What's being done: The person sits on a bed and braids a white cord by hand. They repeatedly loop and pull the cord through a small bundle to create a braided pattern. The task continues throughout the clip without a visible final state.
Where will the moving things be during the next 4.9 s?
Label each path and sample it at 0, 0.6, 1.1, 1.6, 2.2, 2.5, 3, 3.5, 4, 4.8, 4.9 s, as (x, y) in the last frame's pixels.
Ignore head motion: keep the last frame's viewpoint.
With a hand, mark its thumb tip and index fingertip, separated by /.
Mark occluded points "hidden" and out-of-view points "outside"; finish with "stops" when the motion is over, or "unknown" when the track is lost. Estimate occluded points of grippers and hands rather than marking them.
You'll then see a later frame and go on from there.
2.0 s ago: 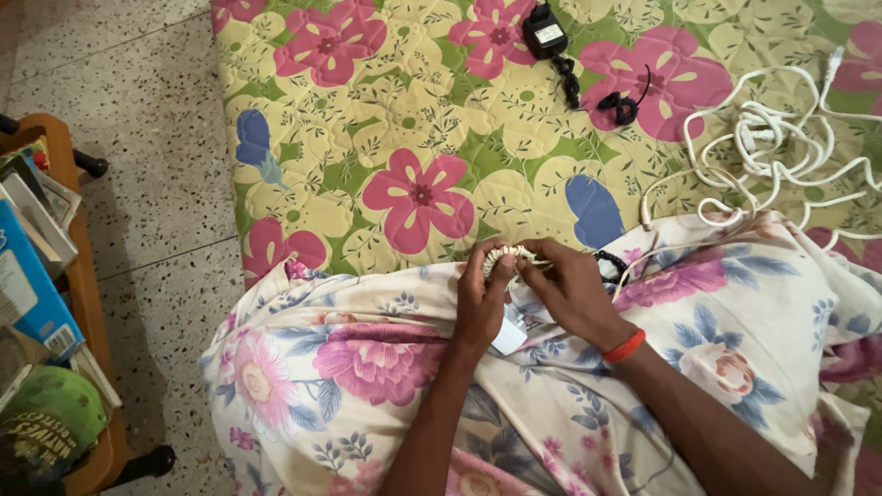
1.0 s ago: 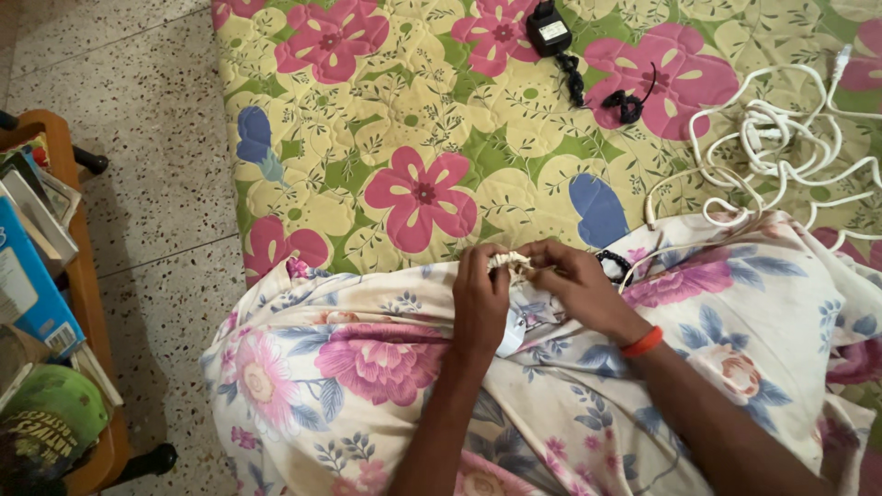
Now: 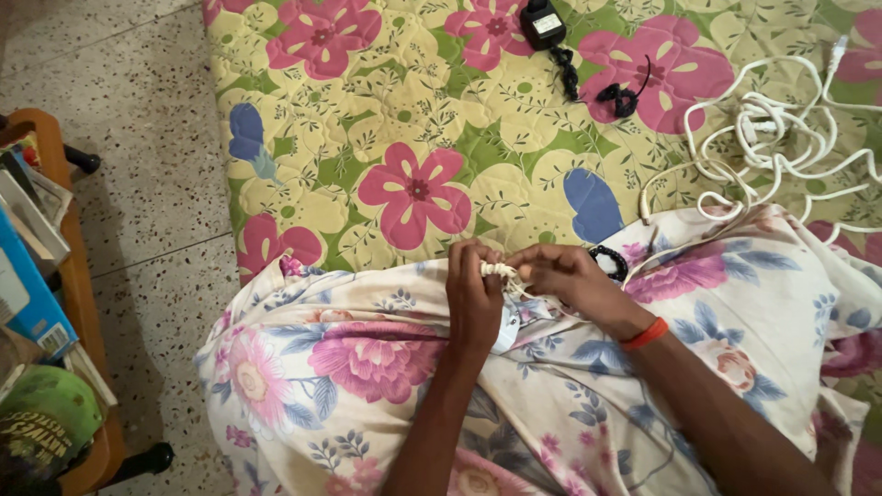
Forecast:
white braided charger cord with adapter: (504, 274) (519, 284) (519, 282) (501, 284) (501, 283) (493, 278) (487, 273) (485, 273) (482, 265) (506, 286) (512, 285)
left hand: (490, 271)/(487, 258) (506, 283)/(509, 258) (526, 286)/(522, 267) (517, 286)/(506, 286) (516, 287)/(503, 285) (508, 277)/(496, 275) (494, 279)/(488, 275) (493, 274)/(488, 276) (489, 265)/(483, 268) (495, 268)/(506, 272) (501, 267)/(515, 273)
right hand: (525, 266)/(512, 262) (532, 271)/(529, 284) (538, 248)/(527, 248) (562, 269)/(551, 231) (556, 235)/(575, 260) (521, 271)/(503, 265) (616, 201)/(604, 208) (551, 260)/(545, 241) (566, 244)/(568, 235) (529, 276)/(518, 259) (541, 271)/(530, 259)

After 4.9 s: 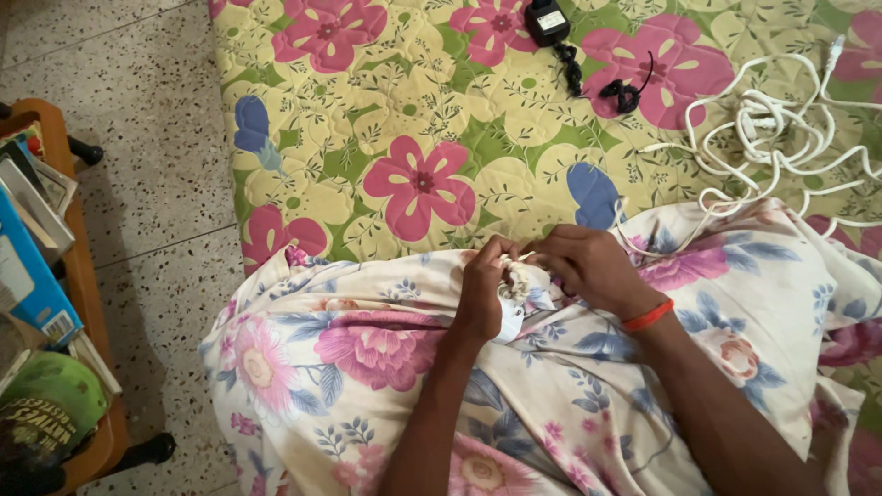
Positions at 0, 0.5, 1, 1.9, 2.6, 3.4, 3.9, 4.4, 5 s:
white braided charger cord with adapter: (513, 276) (528, 267) (519, 251) (507, 254) (513, 269) (506, 269) (520, 271) (517, 266) (511, 275)
left hand: (502, 257)/(515, 263) (526, 268)/(530, 237) (516, 248)/(518, 235) (513, 257)/(507, 241) (518, 272)/(506, 262) (505, 270)/(492, 261) (520, 281)/(507, 265) (506, 268)/(505, 250) (501, 262)/(513, 251)
right hand: (541, 261)/(530, 250) (552, 252)/(555, 243) (546, 260)/(540, 260) (518, 266)/(522, 242) (521, 277)/(518, 254) (522, 293)/(507, 262) (522, 279)/(526, 251) (536, 283)/(515, 264) (522, 287)/(518, 283)

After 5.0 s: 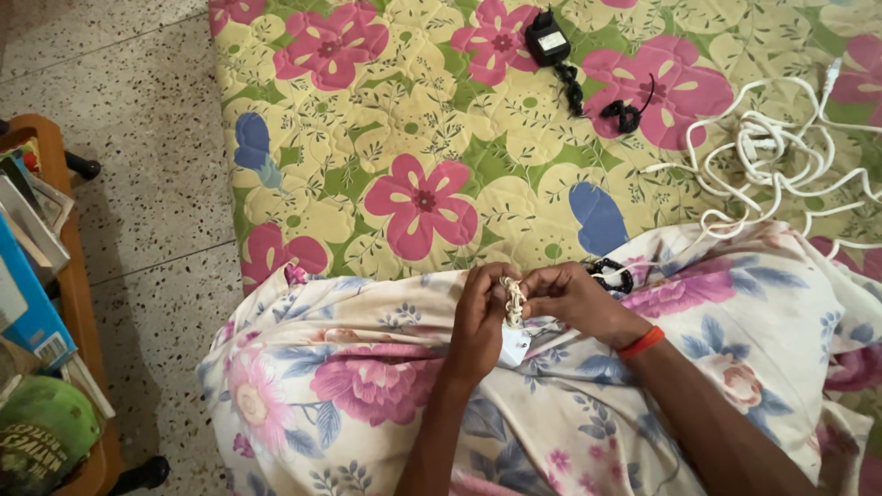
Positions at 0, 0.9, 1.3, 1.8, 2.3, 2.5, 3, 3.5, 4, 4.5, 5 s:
white braided charger cord with adapter: (513, 299) (517, 296) (508, 288) (490, 287) (503, 292) (505, 293) (496, 290) (482, 278) (482, 277) (473, 274) (472, 279)
left hand: (503, 287)/(515, 275) (527, 316)/(527, 264) (516, 301)/(504, 256) (509, 291)/(494, 258) (535, 308)/(509, 266) (534, 310)/(509, 268) (534, 312)/(500, 268) (510, 288)/(486, 255) (509, 288)/(484, 254) (482, 273)/(478, 254) (492, 279)/(475, 256)
right hand: (524, 310)/(520, 305) (543, 274)/(540, 254) (530, 269)/(514, 265) (516, 294)/(504, 267) (541, 268)/(529, 273) (536, 296)/(528, 295) (562, 272)/(534, 270) (577, 289)/(546, 232) (628, 218)/(606, 213) (520, 310)/(512, 282) (624, 221)/(617, 242)

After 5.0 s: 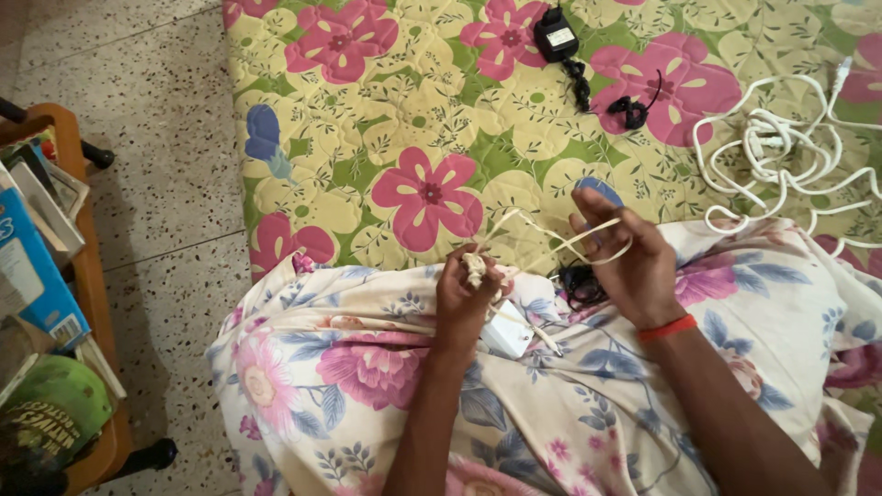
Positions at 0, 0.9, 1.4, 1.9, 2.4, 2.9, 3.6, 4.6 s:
white braided charger cord with adapter: (475, 270) (480, 269) (481, 276) (497, 283) (514, 293) (524, 296) (521, 290) (522, 311)
left hand: (495, 271)/(480, 249) (501, 271)/(492, 250) (526, 279)/(489, 250) (526, 290)/(496, 260) (551, 310)/(516, 272) (513, 277)/(521, 262) (507, 274)/(508, 253) (518, 290)/(519, 286)
right hand: (628, 215)/(620, 236) (513, 308)/(507, 283) (642, 202)/(655, 190) (521, 280)/(515, 271) (525, 272)/(524, 262) (526, 268)/(526, 257) (535, 288)/(515, 271) (545, 272)/(561, 255)

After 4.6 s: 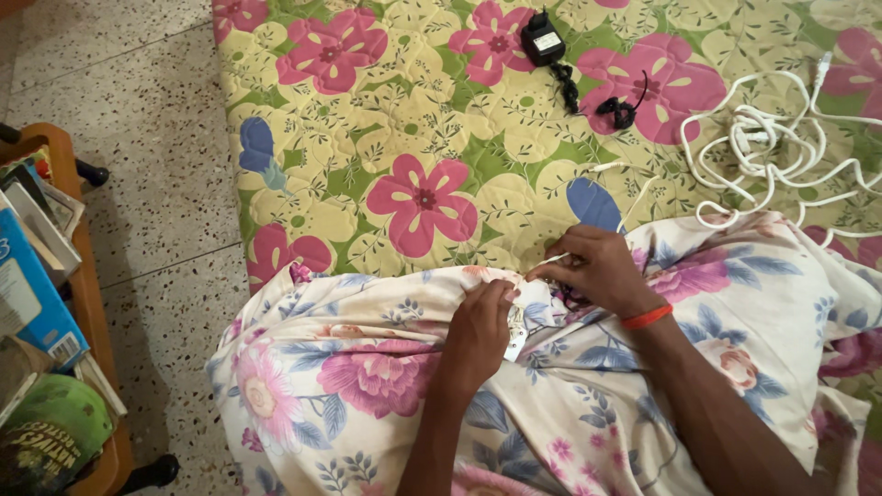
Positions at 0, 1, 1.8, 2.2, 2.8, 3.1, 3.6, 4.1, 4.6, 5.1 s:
white braided charger cord with adapter: (515, 314) (517, 306) (521, 320) (518, 309) (512, 295) (515, 299) (491, 287) (491, 280) (496, 281) (498, 283)
left hand: (511, 293)/(512, 289) (514, 297)/(510, 276) (506, 283)/(514, 266) (505, 282)/(511, 288) (492, 273)/(501, 274) (503, 278)/(508, 277) (472, 269)/(485, 271) (489, 282)/(489, 266) stops
right hand: (537, 273)/(552, 256) (523, 288)/(504, 266) (522, 286)/(522, 277) (522, 283)/(540, 267) (527, 293)/(530, 281) (524, 287)/(525, 279) (506, 315)/(491, 296) (511, 310)/(505, 294) (513, 308)/(500, 274) (506, 315)/(505, 272)

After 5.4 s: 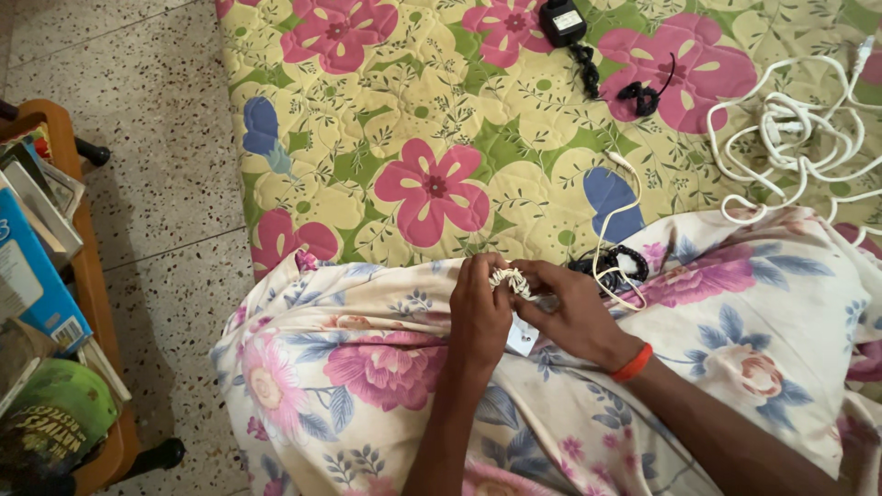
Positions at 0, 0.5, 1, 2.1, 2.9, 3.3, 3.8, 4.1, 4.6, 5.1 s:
left hand: (502, 278)/(498, 261) (502, 277)/(500, 260) (515, 282)/(509, 258) (507, 273)/(501, 255) (502, 271)/(500, 253) (510, 276)/(509, 255) (505, 270)/(502, 256) (512, 273)/(510, 260) (518, 273)/(517, 257) (521, 275)/(520, 260)
right hand: (518, 306)/(517, 266) (519, 299)/(517, 260) (520, 287)/(524, 263) (544, 286)/(530, 252) (516, 294)/(517, 275) (516, 286)/(512, 254) (528, 281)/(507, 251) (527, 277)/(505, 266) (536, 256)/(521, 254) (541, 249)/(529, 235)

